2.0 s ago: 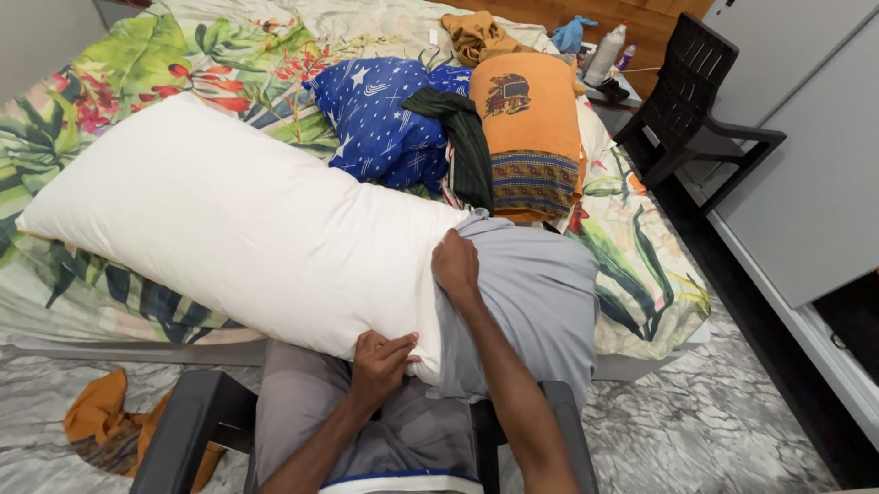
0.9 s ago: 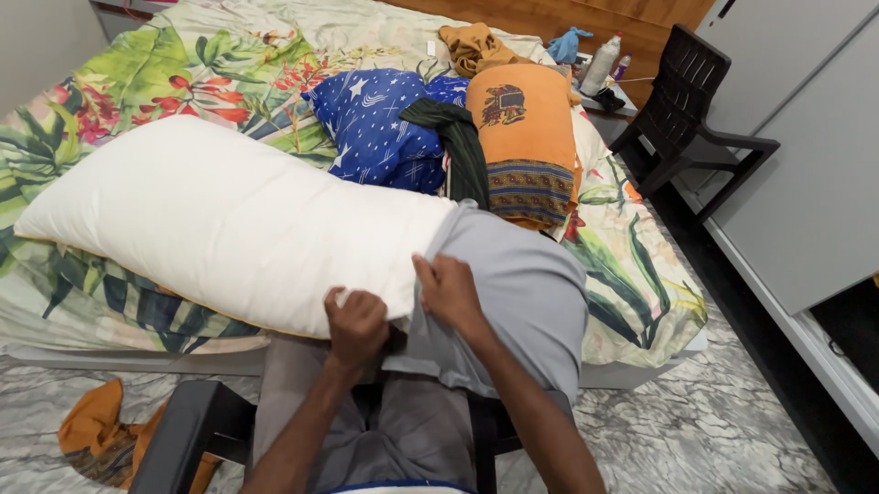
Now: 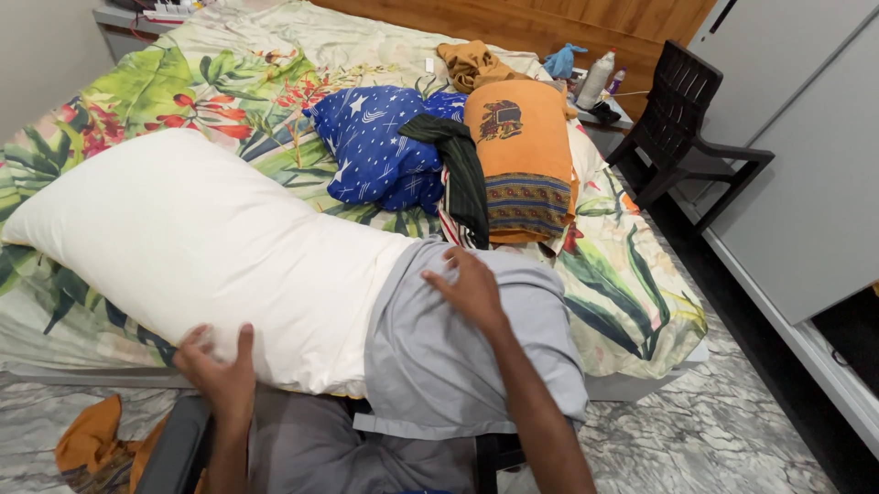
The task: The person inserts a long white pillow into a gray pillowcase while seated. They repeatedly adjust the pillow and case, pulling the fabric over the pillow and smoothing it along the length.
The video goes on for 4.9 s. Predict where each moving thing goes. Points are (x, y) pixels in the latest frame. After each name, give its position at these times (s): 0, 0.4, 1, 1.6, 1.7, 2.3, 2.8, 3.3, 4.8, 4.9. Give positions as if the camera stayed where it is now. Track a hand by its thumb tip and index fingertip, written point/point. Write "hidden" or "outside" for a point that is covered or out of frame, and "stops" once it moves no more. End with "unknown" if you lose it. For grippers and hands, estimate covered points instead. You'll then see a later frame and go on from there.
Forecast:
long white pillow: (261, 272) (266, 273) (260, 280) (224, 263) (215, 292) (223, 295) (228, 303) (229, 305) (222, 307) (224, 312)
gray pillowcase: (470, 340) (474, 340) (473, 346) (473, 342) (467, 344) (471, 339) (471, 339) (474, 345) (450, 338) (448, 333)
left hand: (249, 329)/(208, 329) (146, 265)/(131, 302) (114, 261)/(130, 281) (6, 241)/(35, 231) (25, 290)/(8, 342) (347, 285)/(355, 256) (253, 259)/(229, 234) (257, 273)/(235, 253) (377, 320)/(369, 301) (355, 316)/(353, 296)
right hand: (426, 279)/(449, 265) (443, 284)/(471, 261) (390, 290)/(411, 268) (393, 278)/(412, 271) (385, 276)/(407, 262) (312, 297)/(319, 259) (323, 282)/(349, 250) (369, 272)/(377, 257) (509, 300)/(529, 296) (518, 303)/(539, 302)

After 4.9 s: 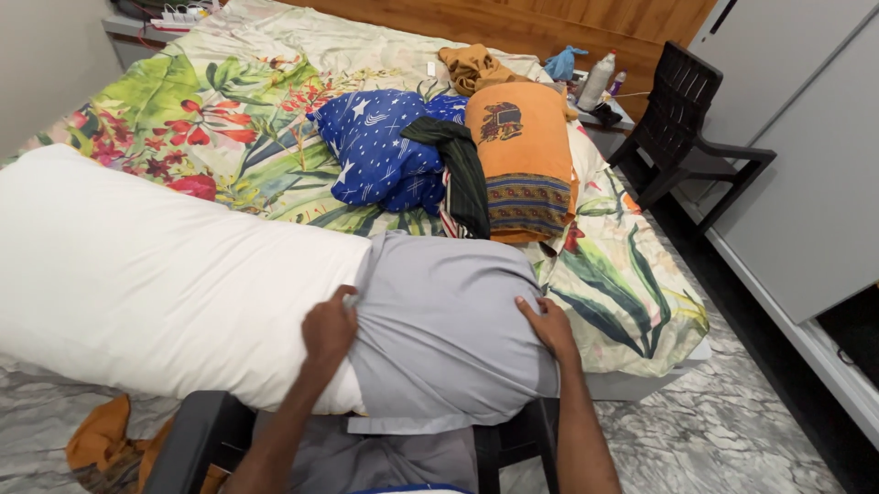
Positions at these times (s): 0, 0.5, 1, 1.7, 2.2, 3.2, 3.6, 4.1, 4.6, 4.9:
long white pillow: (227, 305) (230, 302) (226, 305) (248, 249) (343, 142) (320, 194) (325, 197) (334, 211) (303, 282) (309, 280)
gray pillowcase: (446, 329) (444, 330) (444, 332) (440, 346) (386, 352) (367, 344) (370, 353) (439, 337) (536, 347) (528, 355)
left hand: (355, 310)/(353, 291) (284, 280)/(259, 271) (78, 310)/(75, 361) (135, 197)/(122, 178) unknown
right hand: (515, 301)/(536, 299) (516, 304)/(536, 303) (516, 301)/(522, 320) (521, 306)/(519, 315) (443, 375)/(434, 377) (435, 348)/(477, 310) (460, 357)/(504, 333) (527, 286)/(535, 290) (572, 277)/(585, 263) (507, 348)/(538, 315)

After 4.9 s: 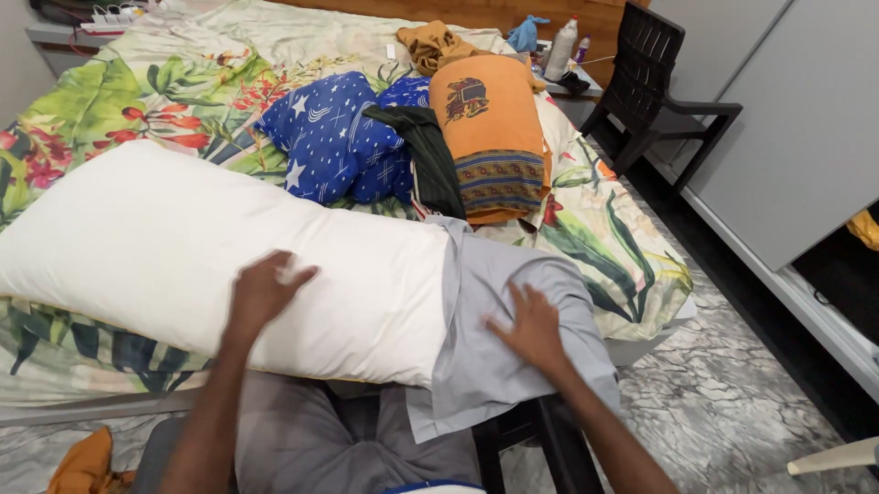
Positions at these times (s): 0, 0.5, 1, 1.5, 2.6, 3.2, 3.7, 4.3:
long white pillow: (275, 279) (265, 276) (249, 257) (249, 268) (234, 282) (283, 372) (300, 357) (292, 354)
gray pillowcase: (511, 327) (520, 317) (522, 319) (528, 318) (486, 275) (449, 219) (446, 207) (437, 216)
left hand: (318, 281)/(297, 272) (138, 269)/(104, 297) (141, 256)/(137, 250) (156, 260)/(158, 248) (362, 339)/(362, 340) (514, 383)/(513, 393) (360, 234)/(357, 215) (365, 246)/(375, 219)
right hand: (487, 322)/(515, 286) (397, 400)/(440, 317) (431, 330)/(438, 297) (456, 308)/(462, 301) (458, 146)/(464, 135) (429, 284)/(432, 274) (461, 284)/(459, 279) (446, 314)/(447, 305)

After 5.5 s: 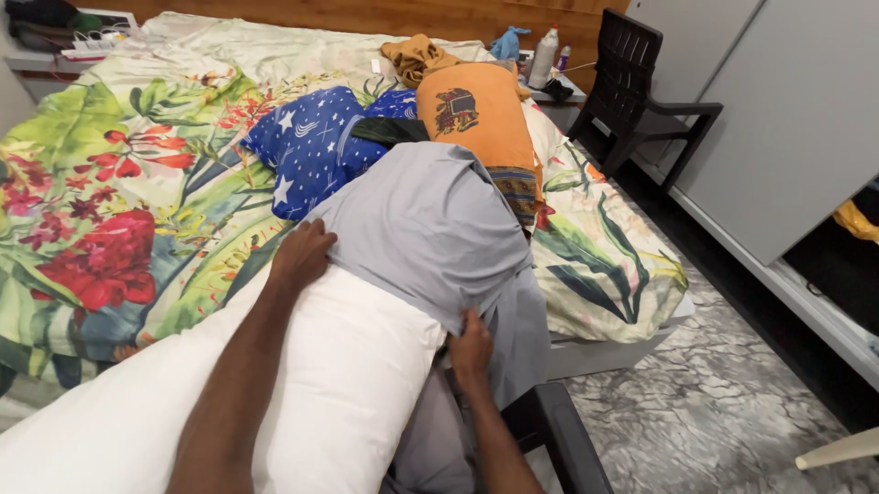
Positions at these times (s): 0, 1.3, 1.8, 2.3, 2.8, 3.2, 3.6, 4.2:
gray pillowcase: (429, 233) (439, 260) (429, 255) (441, 265) (442, 265) (429, 251) stops
left hand: (319, 254)/(328, 245) (286, 259)/(293, 246) (301, 253)/(309, 246) (348, 242)/(345, 241) (347, 221)/(340, 232) (331, 252)/(310, 267) (346, 262)/(323, 265) (437, 326)/(423, 252)
right hand: (448, 330)/(458, 317) (430, 372)/(437, 376) (424, 285)/(440, 271) (401, 256)/(412, 243) (401, 233)/(407, 237) (363, 271)/(371, 277) (416, 257)/(420, 257) (490, 304)/(502, 299)

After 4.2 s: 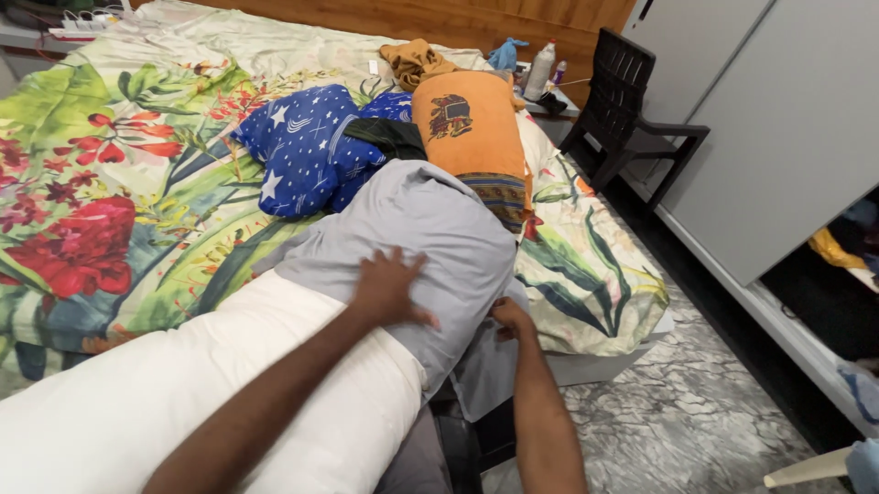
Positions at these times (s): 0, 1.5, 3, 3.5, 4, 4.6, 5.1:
long white pillow: (288, 384) (255, 388) (291, 401) (287, 400) (300, 391) (303, 383) (293, 392)
gray pillowcase: (419, 254) (483, 219) (461, 269) (445, 269) (452, 267) (454, 265) (444, 281)
left hand: (430, 328)/(417, 253) (354, 203)/(356, 195) (326, 269)/(336, 250) (302, 248)/(312, 233) (280, 268)/(281, 271) (318, 260)/(318, 249) (304, 279)/(296, 269)
right hand: (482, 307)/(494, 303) (668, 218)/(650, 206) (386, 324)/(393, 311) (383, 352)/(392, 342) (432, 354)/(438, 317) (435, 355)/(451, 335) (412, 429)/(429, 429)

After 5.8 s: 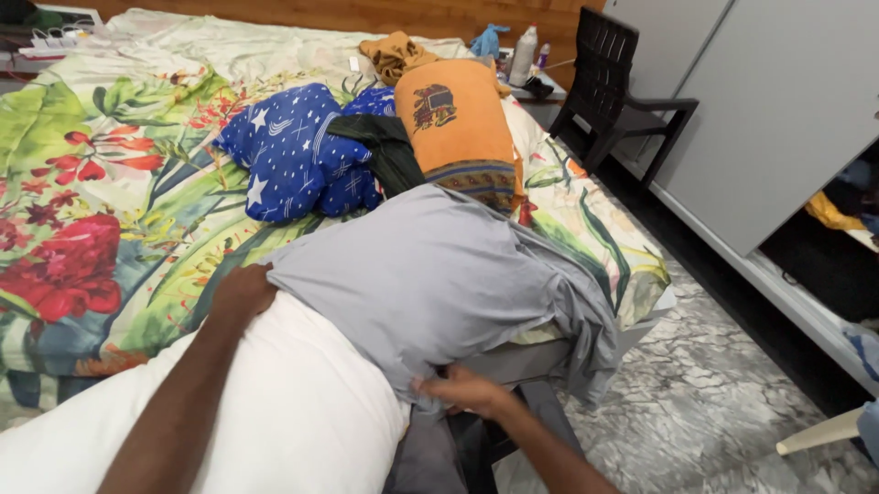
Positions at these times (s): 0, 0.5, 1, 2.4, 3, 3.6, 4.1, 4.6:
long white pillow: (288, 405) (311, 391) (399, 332) (372, 364) (366, 367) (365, 362) (375, 355) (376, 334)
gray pillowcase: (426, 281) (428, 270) (459, 95) (459, 200) (450, 205) (449, 203) (468, 203) (476, 205)
left hand: (271, 278)/(269, 268) (288, 263)/(296, 253) (326, 133)/(336, 130) (361, 249)/(349, 252) (322, 248)/(323, 243) (325, 249)/(321, 247) (350, 268)/(305, 254) (305, 237)/(300, 245)
right hand: (423, 374)/(430, 373) (461, 290)/(450, 290) (547, 132)/(539, 129) (472, 312)/(477, 292) (464, 322)/(466, 320) (476, 298)/(477, 290) (536, 281)/(537, 278) (513, 295)/(510, 290)

